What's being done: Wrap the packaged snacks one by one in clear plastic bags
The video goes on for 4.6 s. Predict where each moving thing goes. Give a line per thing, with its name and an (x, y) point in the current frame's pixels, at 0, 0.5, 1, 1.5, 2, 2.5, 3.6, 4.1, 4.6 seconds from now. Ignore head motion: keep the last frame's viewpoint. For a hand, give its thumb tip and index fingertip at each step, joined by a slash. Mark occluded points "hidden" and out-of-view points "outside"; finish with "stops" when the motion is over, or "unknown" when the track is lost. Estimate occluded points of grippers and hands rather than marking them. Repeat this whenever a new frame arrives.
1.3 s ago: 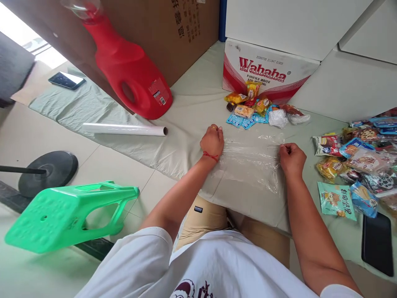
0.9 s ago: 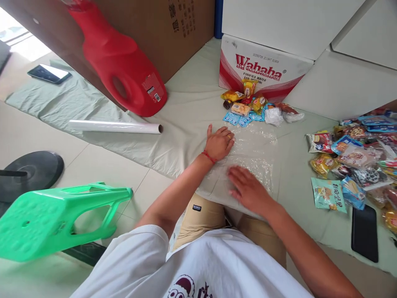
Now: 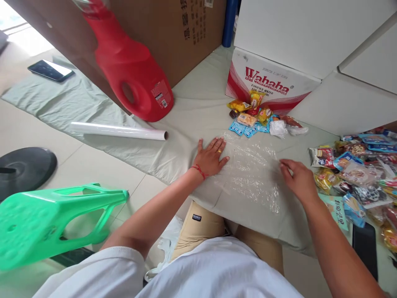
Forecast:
clear plastic film sheet: (249, 172) (241, 173) (241, 173) (241, 173) (241, 173) (241, 173) (243, 164) stops
orange cracker packet: (247, 120) (248, 118) (247, 165) (244, 163) (250, 162) (239, 169) stops
left hand: (228, 157)/(228, 142) (228, 156)/(227, 143) (228, 157)/(228, 142) (228, 156)/(228, 142) (227, 155)/(228, 143) (225, 154)/(225, 141) (212, 183)/(213, 182) (222, 187)/(232, 176) (207, 149)/(204, 145)
right hand: (280, 166)/(277, 161) (251, 123)/(252, 117) (255, 159)/(252, 161) (250, 178)/(246, 166) (250, 168)/(247, 155) (241, 175)/(237, 163) (272, 178)/(269, 178) (267, 161)/(267, 163) (274, 158)/(271, 157)

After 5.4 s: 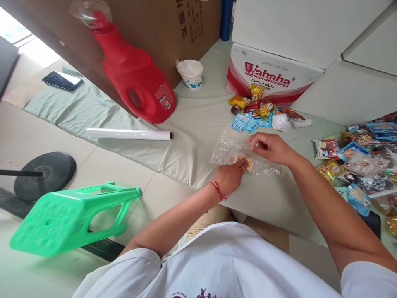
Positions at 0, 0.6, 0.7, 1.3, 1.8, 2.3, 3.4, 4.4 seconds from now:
clear plastic film sheet: (245, 156) (240, 164) (243, 165) (242, 165) (248, 171) (244, 164) (243, 163) (247, 170)
orange cracker packet: (244, 162) (242, 163) (243, 164) (238, 162) (246, 167) (243, 163) (243, 162) (247, 170)
left hand: (237, 173)/(248, 164) (216, 134)/(213, 131) (231, 152)/(221, 139) (222, 159)/(220, 161) (239, 166)/(241, 166) (241, 171)/(243, 169) (238, 160)/(234, 162) (230, 176)/(230, 167)
right hand: (252, 148)/(253, 149) (248, 179)/(246, 182) (249, 180)/(249, 184) (237, 176)/(225, 168) (256, 172)/(264, 159) (249, 154)/(252, 157) (245, 167)/(247, 166) (249, 177)/(247, 165)

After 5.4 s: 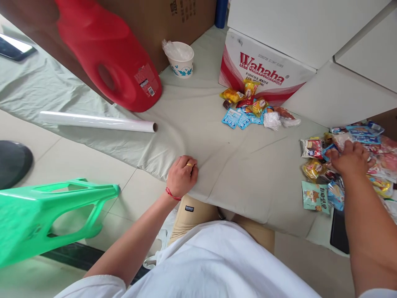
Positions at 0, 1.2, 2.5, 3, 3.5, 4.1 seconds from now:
long yellow snack packet: (258, 106) (258, 106) (254, 136) (249, 123) stops
crumpled clear plastic wrap: (290, 122) (290, 122) (290, 122) (289, 126) (288, 131) (252, 120)
left hand: (194, 164)/(198, 165) (228, 121)/(227, 112) (220, 116)/(222, 112) (229, 120)/(231, 117) (235, 120)/(236, 118) (247, 126)/(243, 130)
right hand: (331, 150)/(345, 143) (271, 177)/(271, 167) (265, 136)/(263, 135) unknown

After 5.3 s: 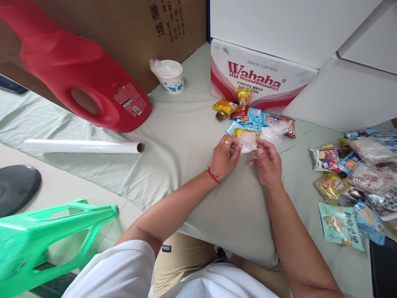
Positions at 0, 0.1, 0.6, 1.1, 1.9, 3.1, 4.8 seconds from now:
crumpled clear plastic wrap: (248, 143) (252, 148) (247, 148) (253, 146) (251, 151) hidden (349, 158)
white paper cup with blue pattern: (171, 77) (171, 77) (171, 77) (171, 77) (169, 74) (231, 173) (244, 184)
large wad of clear plastic: (165, 68) (165, 68) (165, 68) (165, 68) (160, 66) hidden (317, 135)
left hand: (244, 146)/(238, 148) (251, 151)/(245, 151) (247, 146)/(240, 151) (245, 145)/(238, 148) (190, 86)/(178, 79) (215, 184)/(224, 182) (241, 205)/(237, 172)
right hand: (259, 148)/(258, 143) (255, 149)/(255, 147) (251, 152)/(255, 147) (268, 148)/(265, 145) (265, 146)/(268, 149) (232, 179)/(226, 165) (366, 166)/(378, 153)

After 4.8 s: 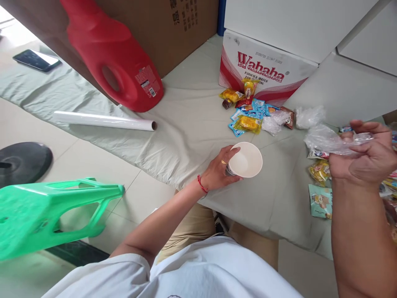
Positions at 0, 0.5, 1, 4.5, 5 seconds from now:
white paper cup with blue pattern: (244, 161) (243, 161) (246, 162) (282, 181) (282, 181)
bunch of assorted wrapped snacks: (388, 192) (388, 192) (388, 192) (382, 144) (381, 133)
left hand: (241, 179)/(240, 149) (241, 179)/(240, 147) (245, 182)/(239, 144) (251, 150)/(250, 149) (250, 150)/(250, 149)

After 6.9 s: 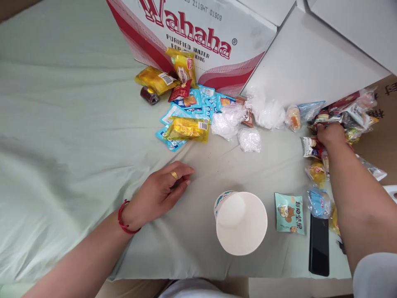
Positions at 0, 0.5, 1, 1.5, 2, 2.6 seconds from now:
round yellow wrapped snack: (317, 172) (317, 172) (320, 162) (329, 144) (329, 146) (330, 148)

